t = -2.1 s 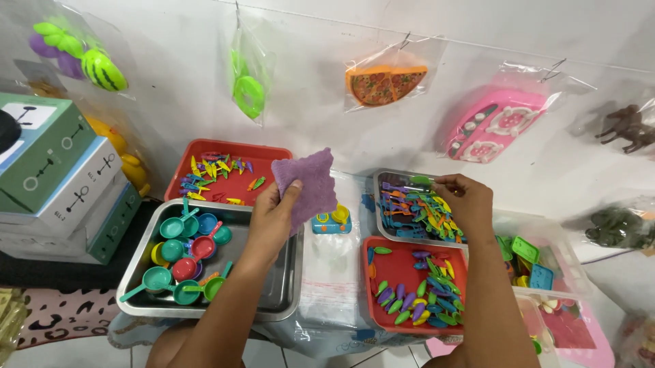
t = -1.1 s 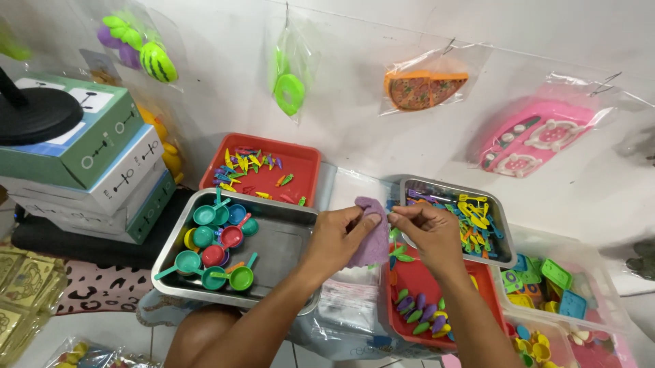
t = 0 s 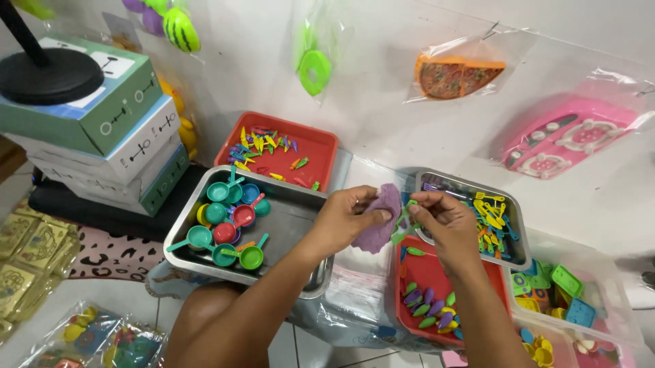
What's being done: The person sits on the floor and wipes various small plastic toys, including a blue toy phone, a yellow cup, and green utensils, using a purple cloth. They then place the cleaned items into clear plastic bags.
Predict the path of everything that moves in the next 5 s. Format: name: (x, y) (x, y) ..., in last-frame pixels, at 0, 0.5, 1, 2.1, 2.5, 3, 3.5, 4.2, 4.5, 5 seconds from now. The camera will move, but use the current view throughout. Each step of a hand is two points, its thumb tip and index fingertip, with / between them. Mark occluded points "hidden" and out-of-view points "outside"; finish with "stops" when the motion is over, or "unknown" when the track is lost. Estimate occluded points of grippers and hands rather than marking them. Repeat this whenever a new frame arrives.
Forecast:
purple cloth: (380, 219) (365, 193) (381, 210) (377, 217) (372, 218) (375, 218) (379, 223) (373, 215) (374, 212) (379, 212)
green toy utensil set: (404, 222) (407, 202) (402, 202) (395, 203) (385, 201) (387, 200) (387, 203) (379, 193) (381, 189) (414, 185)
left hand: (393, 215)/(390, 203) (358, 178)/(366, 181) (385, 207)/(383, 213) (392, 221)/(391, 210) (393, 214)/(384, 209) (393, 211)/(389, 210) (390, 223)/(383, 222) (382, 208)/(386, 196) (371, 207)/(381, 192) (378, 215)/(380, 195)
right hand: (410, 211)/(411, 199) (430, 201)/(434, 191) (408, 206)/(416, 199) (402, 208)/(407, 204) (395, 213)/(399, 207) (397, 214)/(399, 203) (397, 217)/(396, 213) (392, 224)/(393, 212) (399, 218)/(399, 212) (407, 212)/(408, 205)

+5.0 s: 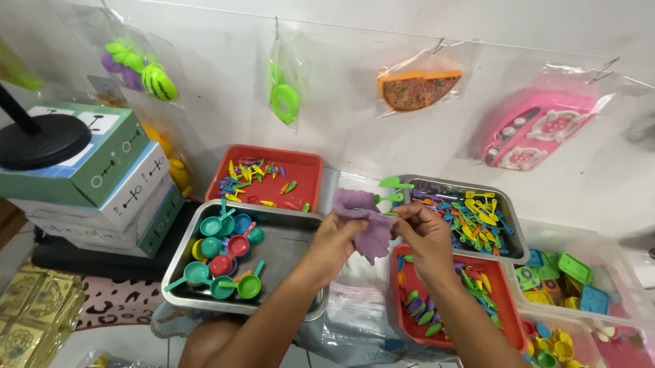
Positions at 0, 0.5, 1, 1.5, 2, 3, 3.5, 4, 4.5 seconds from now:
purple cloth: (366, 223) (376, 223) (371, 219) (367, 220) (369, 222) (355, 214) (338, 207) (379, 222) (378, 244)
green toy utensil set: (394, 193) (393, 198) (383, 187) (387, 195) (392, 195) (416, 204) (369, 250) stops
left hand: (366, 226)/(366, 207) (368, 216)/(377, 217) (369, 219)/(374, 213) (360, 213)/(370, 219) (377, 222)/(374, 215) (364, 211)/(356, 226) (333, 196)/(339, 193) (378, 233)/(379, 213) (372, 227)/(378, 219)
right hand: (394, 219)/(394, 213) (392, 218)/(389, 209) (392, 214)/(386, 206) (388, 221)/(386, 217) (380, 228)/(378, 229) (421, 200)/(422, 195) (377, 222)/(374, 201) (391, 237)/(396, 232) (426, 231)/(426, 217)

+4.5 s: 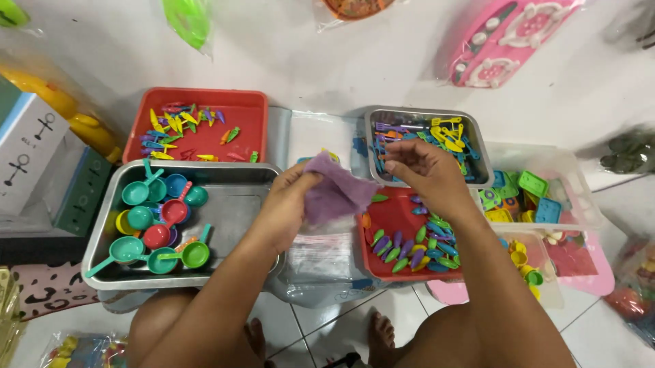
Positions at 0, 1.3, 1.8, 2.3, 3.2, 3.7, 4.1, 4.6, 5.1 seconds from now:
purple cloth: (334, 191) (331, 174) (332, 182) (318, 170) (330, 173) (315, 177) (318, 178) (297, 163) (311, 188)
purple toy vegetable pair: hidden (355, 155) (349, 173) (333, 162) (353, 141) (331, 152) (333, 145) stops
left hand: (325, 173)/(332, 163) (319, 162)/(333, 163) (339, 174)/(340, 168) (327, 169)/(324, 159) (329, 163)/(332, 152) (322, 161)/(321, 168) (329, 164)/(321, 166) (270, 141)/(289, 144) (322, 166)/(319, 152)
right hand: (386, 169)/(385, 153) (353, 170)/(358, 140) (342, 183)/(341, 165) (321, 180)/(325, 150) (362, 151)/(363, 138) (329, 175)/(333, 155) (339, 167)/(356, 135) (349, 159)/(360, 130) (353, 149)/(356, 128)

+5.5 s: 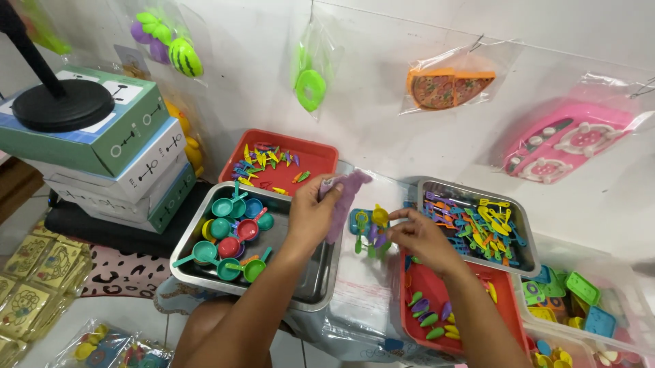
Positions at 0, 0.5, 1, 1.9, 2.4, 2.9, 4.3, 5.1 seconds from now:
purple cloth: (344, 199) (380, 238) (405, 221) (385, 242) (400, 254) (434, 214) (397, 233) (402, 241)
purple toy vegetable pair: (377, 238) (368, 248) (359, 259) stops
left hand: (344, 187)/(348, 178) (372, 217)/(377, 208) (362, 198)/(368, 198) (381, 232)/(364, 172) (384, 235)/(383, 237) (271, 156)/(274, 149) (384, 222)/(386, 222) (379, 236)/(388, 233)
right hand: (390, 234)/(389, 216) (402, 226)/(408, 195) (427, 202)/(438, 182) (382, 233)/(388, 219) (404, 237)/(408, 234) (459, 192)/(459, 186) (397, 229)/(400, 217) (396, 228)/(404, 227)

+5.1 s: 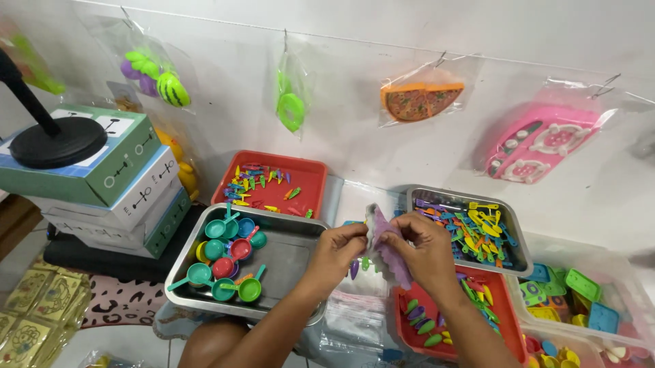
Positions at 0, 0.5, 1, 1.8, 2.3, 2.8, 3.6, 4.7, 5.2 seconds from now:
purple cloth: (387, 245) (392, 234) (375, 240) (379, 237) (414, 223) (444, 211) (431, 213) (394, 242) (380, 249)
small yellow toy vegetables: hidden (372, 230) (358, 218) (365, 221) (371, 224) (365, 262) stops
teal toy cup with handle: (214, 248) (214, 248) (214, 248) (214, 248) (214, 248) (214, 248) (213, 245) (372, 213) (370, 215)
left hand: (366, 242)/(374, 239) (374, 239)/(371, 228) (361, 224)/(359, 219) (366, 237)/(365, 217) (372, 230)/(369, 224) (364, 238)/(360, 230) (215, 248)/(224, 237) (374, 226)/(371, 213) (373, 230)/(372, 207)
right hand: (381, 233)/(388, 232) (397, 220)/(388, 221) (381, 232)/(376, 223) (375, 234)/(378, 225) (425, 211)/(415, 224) (508, 209)/(456, 182) (456, 195)/(433, 187) (385, 251)/(381, 226) (375, 244)/(372, 228)

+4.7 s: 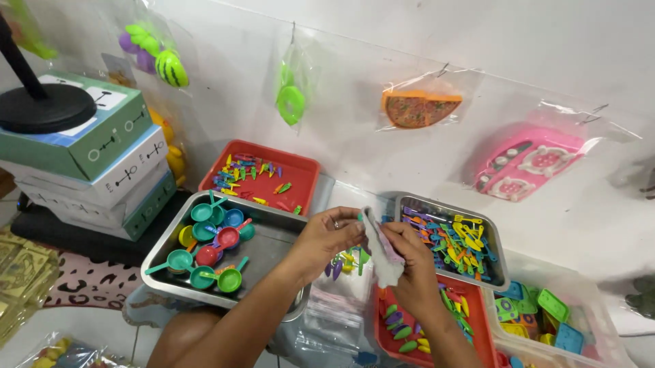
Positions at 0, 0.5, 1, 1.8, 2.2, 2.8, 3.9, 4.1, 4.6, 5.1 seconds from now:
purple cloth: (381, 247) (364, 253) (359, 258) (362, 252) (364, 265) (377, 260) (459, 229) (438, 233) (397, 200) (392, 209)
teal toy cup with handle: (361, 217) (360, 219) (359, 225) (344, 232) hidden hidden (348, 249) (345, 251) (339, 254) (339, 254)
left hand: (363, 229)/(361, 216) (361, 233)/(362, 211) (356, 236)/(363, 217) (348, 240)/(342, 241) (354, 262)/(344, 222) (367, 248)/(358, 232) (346, 243)/(343, 229) (347, 242)/(346, 238) (349, 236)/(346, 226) (335, 244)/(341, 246)
right hand: (372, 255)/(370, 230) (362, 248)/(360, 231) (366, 259)/(364, 258) (356, 255)/(358, 224) (351, 267)/(347, 236) (377, 228)/(374, 251) (452, 213)/(455, 218) (446, 217)/(452, 214) (416, 196)/(423, 191) (378, 256)/(377, 248)

